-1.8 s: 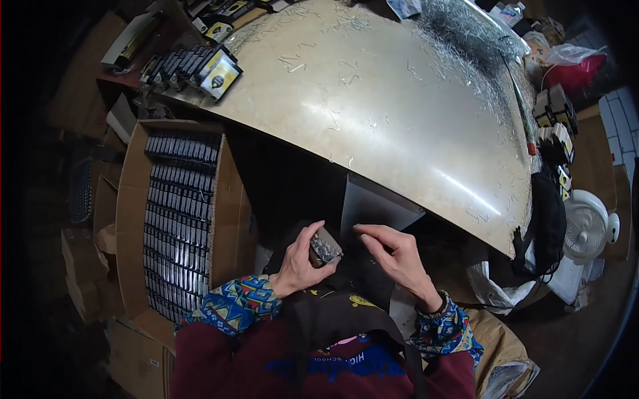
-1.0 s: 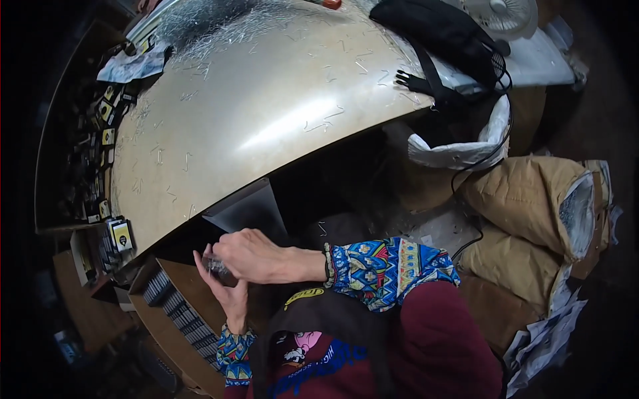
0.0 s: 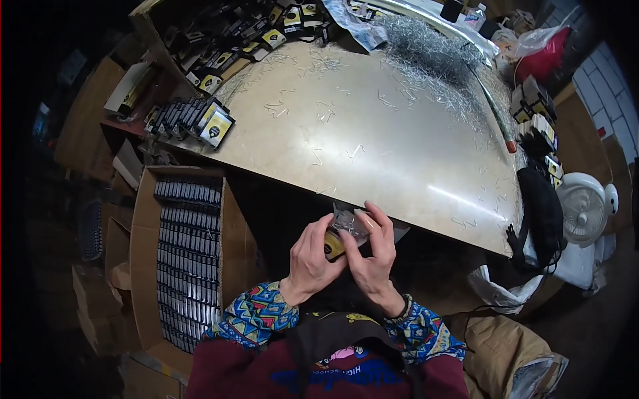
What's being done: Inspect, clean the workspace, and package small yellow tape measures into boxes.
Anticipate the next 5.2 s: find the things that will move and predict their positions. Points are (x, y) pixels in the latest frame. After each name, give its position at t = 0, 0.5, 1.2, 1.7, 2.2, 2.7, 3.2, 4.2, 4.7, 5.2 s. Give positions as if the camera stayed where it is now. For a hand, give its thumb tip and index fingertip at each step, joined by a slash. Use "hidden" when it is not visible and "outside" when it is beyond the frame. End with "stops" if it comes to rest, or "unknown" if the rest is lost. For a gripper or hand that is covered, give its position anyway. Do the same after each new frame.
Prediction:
small black and yellow box: (341, 234) (338, 231) (333, 229) (333, 225) (370, 171) (231, 121) stops
small black and yellow box: hidden hidden hidden hidden hidden hidden hidden (305, 252) (343, 287) (340, 278)
left hand: (346, 249)/(329, 213) (347, 247)/(330, 208) (350, 240)/(330, 207) (345, 238)/(331, 214) (372, 179)/(361, 151) (218, 82)/(219, 79) (227, 84)/(214, 70) (304, 242)/(309, 235) (347, 275)/(349, 266) (349, 288)/(335, 259)
right hand: (345, 236)/(359, 213) (345, 240)/(347, 220) (344, 236)/(344, 218) (345, 231)/(345, 219) (394, 180)/(393, 162) (335, 95)/(337, 78) (385, 103)/(389, 87) (377, 140)/(380, 121) (349, 232)/(357, 201) (350, 277)/(342, 261)

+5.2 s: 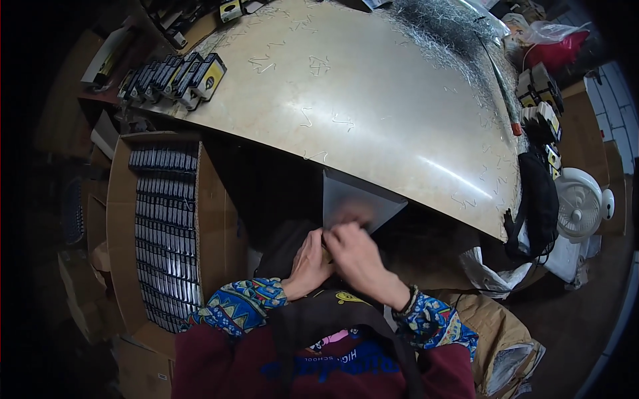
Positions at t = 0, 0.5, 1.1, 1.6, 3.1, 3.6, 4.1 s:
small black and yellow box: (326, 249) (312, 229) (317, 214) (320, 204) (216, 79) stops
small black and yellow box: hidden hidden hidden hidden (246, 8) (223, 9) (275, 59)
left hand: (336, 260)/(321, 228) (323, 243)/(304, 209) (329, 222)/(311, 191) (331, 211)/(317, 190) (243, 17)/(222, 7) (218, 23)/(208, 7) (281, 75)/(274, 36)
right hand: (338, 251)/(330, 232) (317, 242)/(316, 225) (328, 217)/(328, 201) (330, 210)/(328, 201) (299, 28)/(304, 17) (235, 55)/(232, 41) (345, 110)/(339, 88)

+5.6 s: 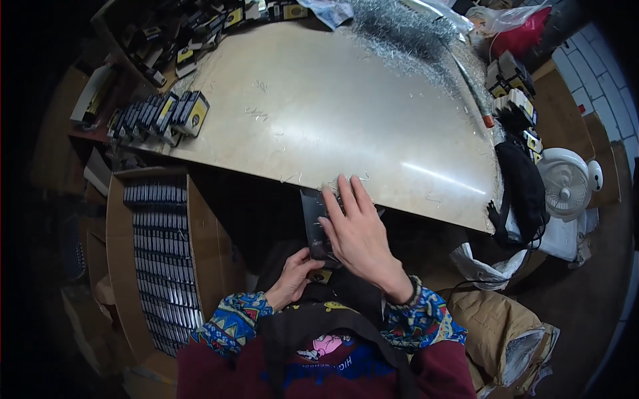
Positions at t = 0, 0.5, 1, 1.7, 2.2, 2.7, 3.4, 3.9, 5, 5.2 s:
small black and yellow box: (321, 272) (315, 262) (298, 267) (304, 235) (303, 230) (303, 231) (201, 114) stops
small black and yellow box: hidden hidden hidden hidden hidden hidden hidden (187, 67) (272, 241) (309, 268)
bunch of silver metal clips: hidden hidden hidden hidden hidden hidden hidden hidden (342, 121) (344, 134)
left hand: (320, 263)/(323, 250) (334, 277)/(309, 245) (308, 280)/(290, 252) (320, 247)/(291, 213) (321, 243)/(295, 211) (313, 240)/(295, 211) (254, 127)/(228, 96) (179, 69)/(191, 60) (261, 225)/(271, 223) (302, 259)/(309, 252)
right hand: (328, 216)/(329, 187) (327, 274)/(315, 257) (310, 274)/(307, 258) (312, 248)/(306, 228) (311, 242)/(306, 224) (311, 232)/(310, 216) (355, 185)/(350, 170) (406, 89)/(411, 78) (346, 123)/(347, 103) (318, 158)/(327, 136)

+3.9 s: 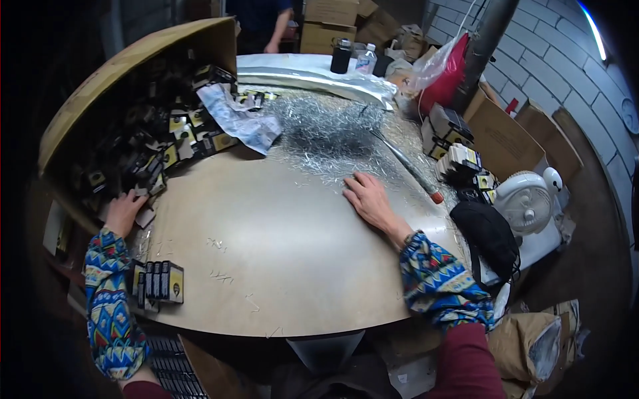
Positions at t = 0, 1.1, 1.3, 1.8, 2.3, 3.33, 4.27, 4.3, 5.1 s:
small black and yellow box: (140, 207) (274, 368) (316, 376) (325, 379) (321, 373) (307, 358) (313, 331) (311, 329) (307, 339)
bunch of silver metal clips: hidden (301, 255) (307, 268) (322, 376) (319, 369) (302, 355) (317, 321) (318, 317) (311, 329)
left hand: (132, 210)/(141, 199) (260, 358)/(268, 353) (306, 371)/(310, 363) (329, 379)/(323, 365) (333, 380)/(315, 367) (319, 363)/(311, 347) (321, 362)/(274, 336) (320, 361)/(275, 335) (320, 350)/(289, 324)
right hand: (351, 191)/(352, 178) (306, 256)/(301, 235) (291, 296)/(292, 274) (342, 355)/(321, 347) (338, 385)/(318, 376) (324, 354)/(317, 349) (336, 312)/(330, 305) (335, 309)/(330, 303) (317, 323)/(311, 311)

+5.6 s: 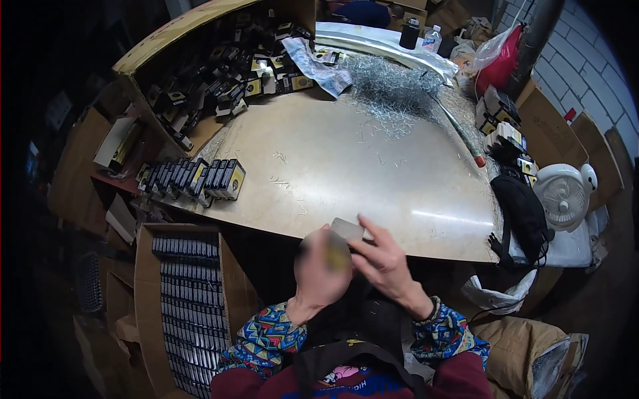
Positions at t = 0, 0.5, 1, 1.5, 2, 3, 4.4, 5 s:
small black and yellow box: (341, 245) (339, 248) (335, 251) (336, 255) (334, 256) (359, 209) hidden hidden
small black and yellow box: hidden hidden hidden hidden hidden hidden (316, 132) (334, 158)
bunch of silver metal clips: hidden hidden hidden hidden hidden hidden (403, 144) (381, 169)
left hand: (353, 265)/(325, 231) (349, 262)/(321, 225) (346, 264)/(320, 229) (344, 263)/(326, 235) (340, 267)/(325, 236) (355, 214)/(349, 188) (318, 123)/(314, 122) (327, 171)/(347, 156)
right hand: (353, 253)/(352, 240) (345, 250)/(345, 232) (345, 254)/(341, 238) (341, 251)/(341, 239) (341, 249)/(338, 240) (370, 215)/(371, 198) (409, 164)/(409, 151) (381, 177)/(381, 158)

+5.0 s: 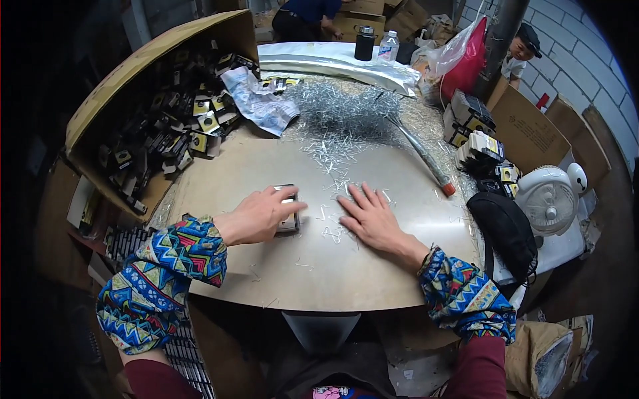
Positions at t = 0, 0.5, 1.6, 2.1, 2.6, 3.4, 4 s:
small black and yellow box: (287, 209) (278, 214) (324, 363) (317, 352) (304, 360) (309, 331) (304, 326)
bunch of silver metal clips: (341, 211) (323, 227) (308, 314) (304, 341) (301, 361) (309, 329) (303, 324)
left hand: (282, 225)/(301, 205) (282, 230)/(274, 203) (327, 356)/(327, 348) (336, 360)/(316, 347) (322, 366)/(301, 345) (327, 342)/(292, 310) (321, 336)/(280, 306)
right hand: (342, 221)/(341, 198) (320, 238)/(317, 215) (312, 334)/(308, 305) (331, 358)/(315, 348) (324, 353)/(313, 342) (326, 322)/(322, 312) (327, 328)/(320, 314)

